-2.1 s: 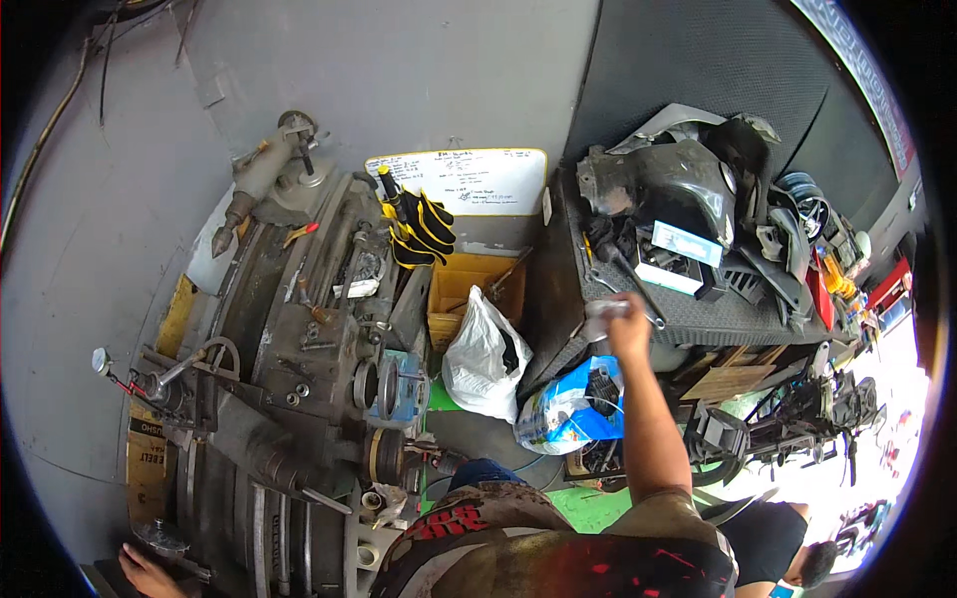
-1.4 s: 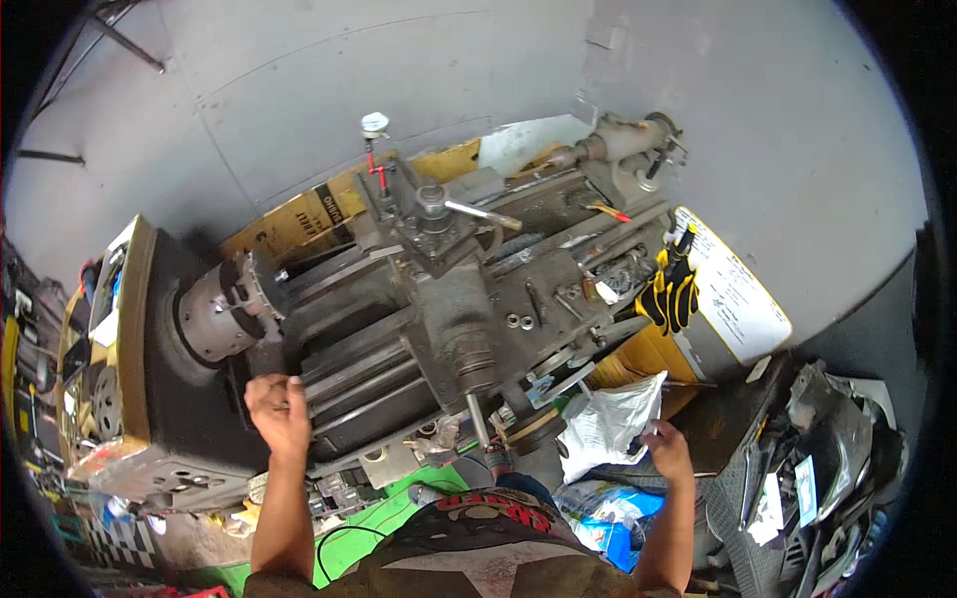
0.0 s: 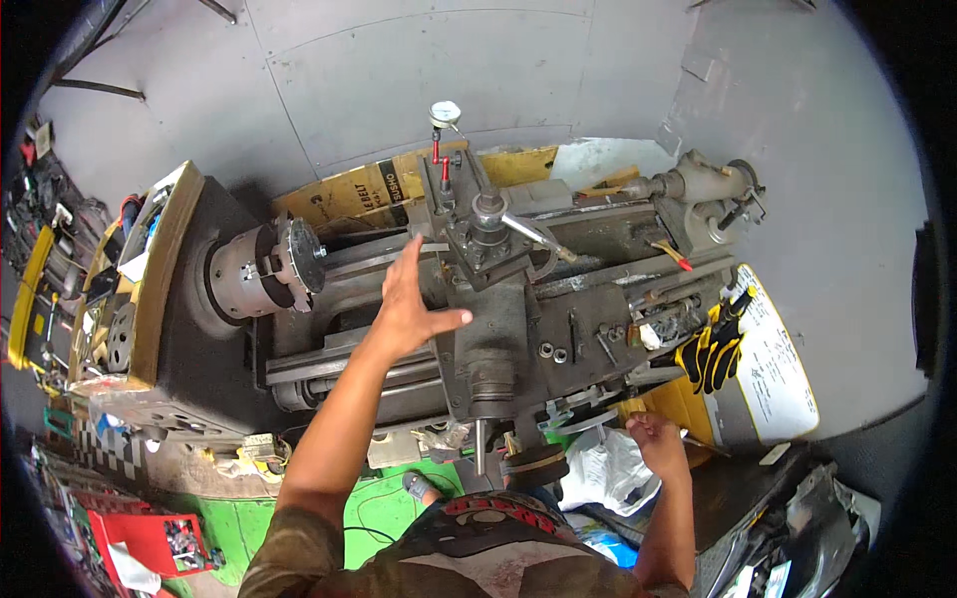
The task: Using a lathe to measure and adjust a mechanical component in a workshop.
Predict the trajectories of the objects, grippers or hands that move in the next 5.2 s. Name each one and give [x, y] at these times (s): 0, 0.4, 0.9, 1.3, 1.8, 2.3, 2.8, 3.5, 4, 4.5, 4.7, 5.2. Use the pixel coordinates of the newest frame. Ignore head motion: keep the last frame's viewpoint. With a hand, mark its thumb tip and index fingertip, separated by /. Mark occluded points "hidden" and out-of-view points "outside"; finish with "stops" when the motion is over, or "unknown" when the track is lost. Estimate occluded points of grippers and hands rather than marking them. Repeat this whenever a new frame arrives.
long dark steel tool bar: [459, 257] [451, 258] [468, 330] [591, 427] [689, 523] [726, 558] hidden hidden hidden hidden hidden hidden
small metal shim block: hidden [618, 333] [618, 333] [618, 333] [618, 333] [618, 333] [618, 333] [618, 334] [617, 334] [615, 335] [615, 335] [547, 371]
left hand: [460, 316]/[417, 246] [471, 297]/[425, 214] [486, 376]/[409, 268] [571, 467]/[602, 380] [563, 427]/[585, 392] [494, 361]/[501, 349] [439, 387]/[434, 398] [396, 451]/[391, 459] [409, 460]/[402, 467] [413, 458]/[404, 464] [420, 456]/[411, 462] [514, 391]/[507, 380]
right hand: [632, 426]/[633, 427] [638, 439]/[640, 431] [610, 424]/[606, 408] [572, 440]/[585, 431] [673, 534]/[681, 534] [710, 566]/[712, 570] [711, 456]/[716, 455] [619, 343]/[617, 324] [618, 344]/[619, 326] [615, 348]/[613, 327] [615, 348]/[614, 331] [553, 387]/[558, 358]

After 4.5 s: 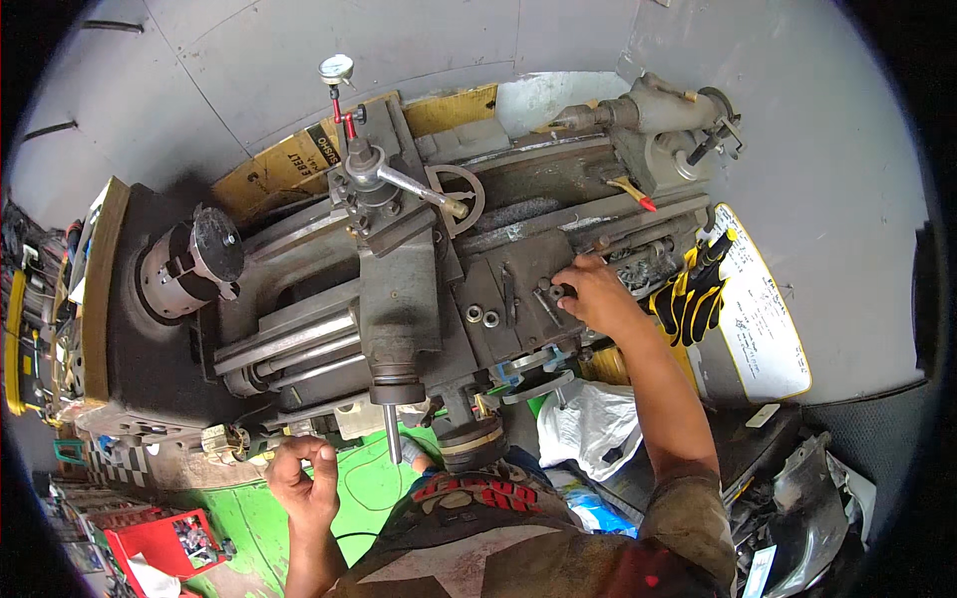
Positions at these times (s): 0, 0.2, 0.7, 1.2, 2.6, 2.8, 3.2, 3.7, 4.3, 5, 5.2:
small metal shim block: [561, 290] [562, 291] [440, 352] [380, 336] [385, 227] [382, 223] [383, 219] [380, 223] hidden hidden hidden
short dark lathe cutting tool: [508, 296] [508, 296] [508, 296] [508, 296] [508, 296] [508, 296] [508, 296] [508, 296] [517, 289] [362, 272] [350, 234]
left hand: [325, 447]/[319, 452] [329, 445]/[323, 451] [410, 375]/[405, 361] [382, 340]/[390, 345] [385, 229]/[377, 224] [382, 224]/[377, 217] [383, 224]/[376, 215] [376, 227]/[368, 218] [313, 268]/[328, 283] [358, 268]/[367, 280] [337, 226]/[346, 239]
right hand: [563, 305]/[560, 281] [564, 305]/[562, 285] [457, 368]/[454, 335] [391, 353]/[385, 320] [621, 403]/[625, 391] [616, 406]/[621, 394] [614, 407]/[617, 395] [522, 312]/[539, 300] [525, 312]/[544, 309] [377, 303]/[397, 288] [359, 222]/[343, 205]

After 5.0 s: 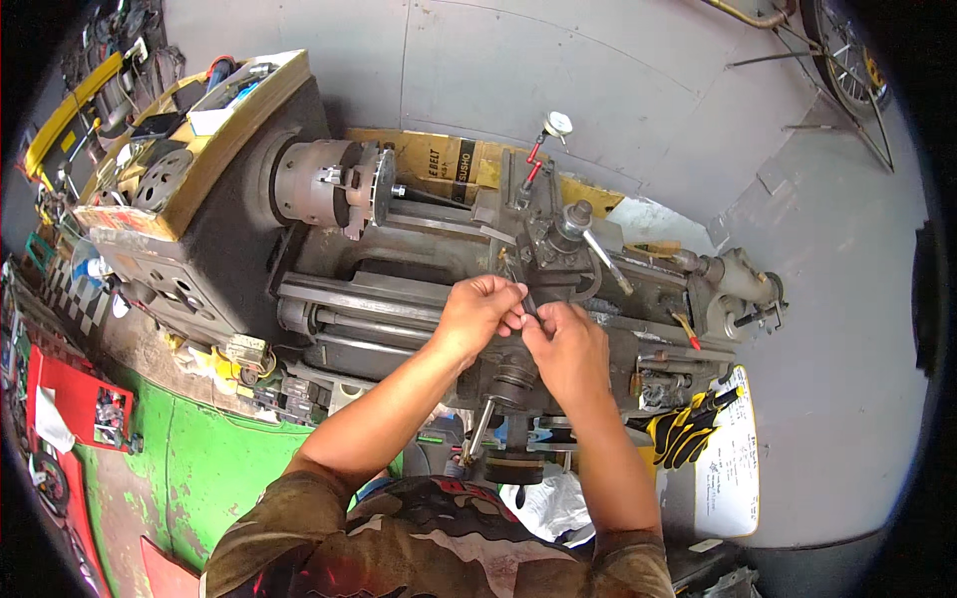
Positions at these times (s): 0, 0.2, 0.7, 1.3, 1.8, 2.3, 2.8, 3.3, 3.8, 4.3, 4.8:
short dark lathe cutting tool: [522, 290] [510, 254] [521, 249] stops
left hand: [523, 286]/[521, 298] [509, 243]/[508, 257] [524, 236]/[521, 245] stops
right hand: [532, 320]/[549, 317] [563, 257]/[558, 238] [559, 239]/[545, 230] stops

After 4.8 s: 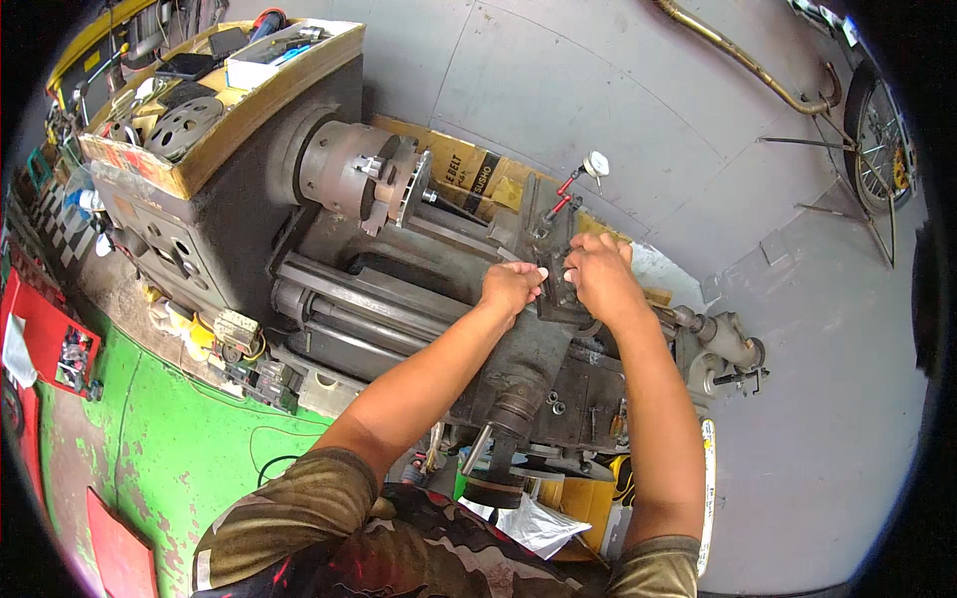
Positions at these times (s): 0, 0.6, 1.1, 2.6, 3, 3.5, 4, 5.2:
silver wrench: hidden hidden hidden outside outside [605, 578] [646, 470] [564, 301]
left hand: [546, 270]/[541, 271] [541, 269]/[535, 269] [467, 285]/[463, 277] [540, 345]/[539, 336] [478, 338]/[479, 338] [447, 362]/[450, 361] [427, 393]/[429, 392] [380, 403]/[384, 401]
right hand: [576, 275]/[570, 265] [573, 277]/[571, 270] [656, 413]/[655, 417] outside outside outside [643, 492]/[635, 486] [560, 275]/[531, 283]

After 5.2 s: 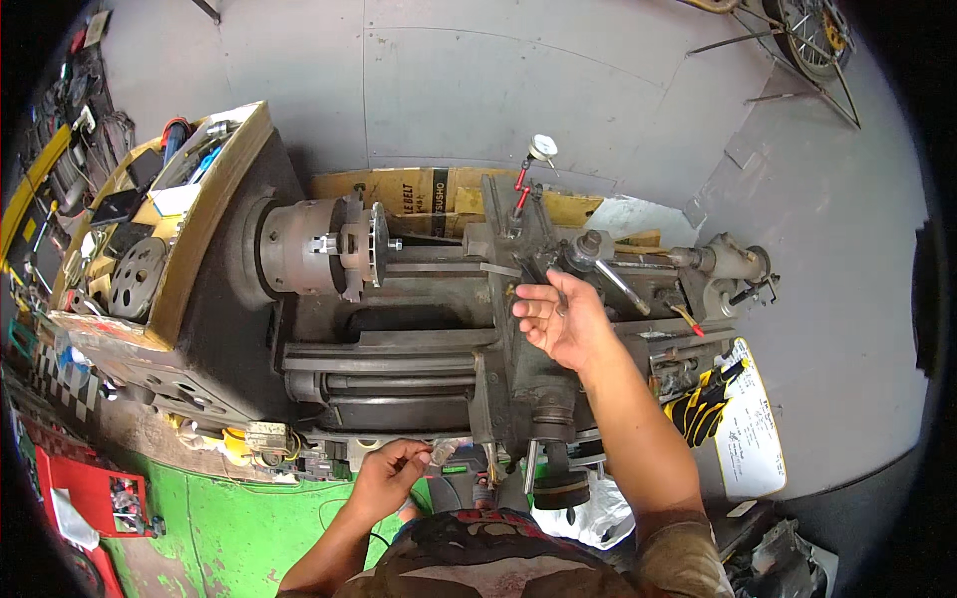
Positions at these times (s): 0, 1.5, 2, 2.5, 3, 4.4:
silver wrench: [561, 298] [521, 277] [521, 277] [515, 278] [684, 533] hidden
left hand: [426, 456]/[429, 452] [348, 231]/[337, 243] [347, 237]/[336, 248] [346, 231]/[331, 240] [330, 210]/[309, 212] [305, 288]/[291, 289]
right hand: [547, 274]/[523, 293] [524, 253]/[529, 278] [534, 252]/[528, 271] [515, 250]/[505, 277] [674, 531]/[672, 540] [584, 480]/[590, 474]

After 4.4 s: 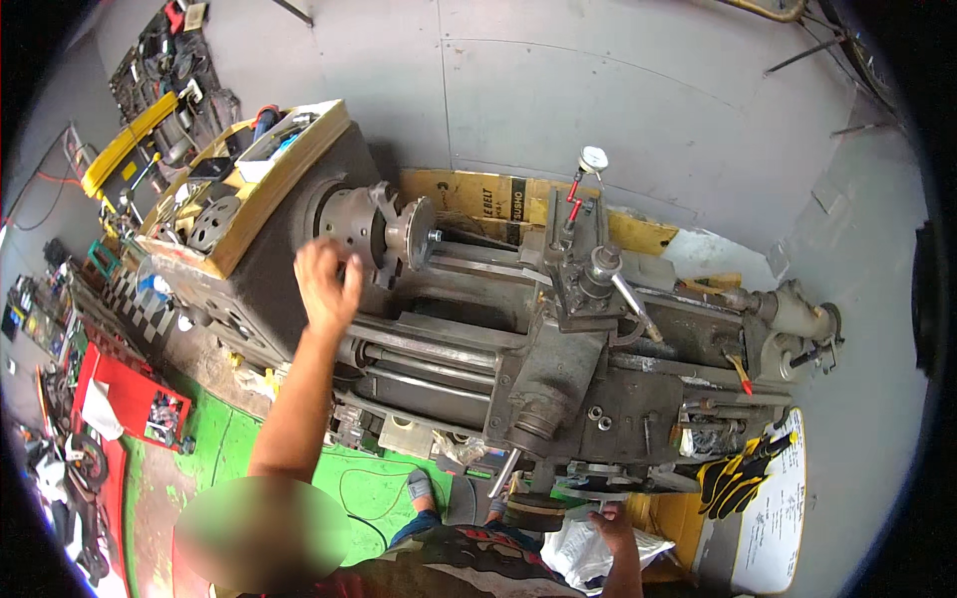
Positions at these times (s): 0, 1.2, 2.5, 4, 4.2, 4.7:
steel protractor: hidden [603, 312] [603, 312] [557, 307] [553, 310] [546, 323]
lathe carriage with tool post: [564, 366] [532, 372] [480, 367] [494, 366] stops
left hand: [355, 262]/[344, 260] [377, 469]/[374, 473] [422, 455]/[416, 451] [452, 445]/[403, 421] [440, 454]/[394, 427] [431, 471]/[378, 442]
right hand: [592, 518]/[601, 514] [546, 512]/[544, 512] [491, 509]/[496, 514] [594, 285]/[591, 279] [580, 276]/[576, 270] [561, 302]/[551, 293]

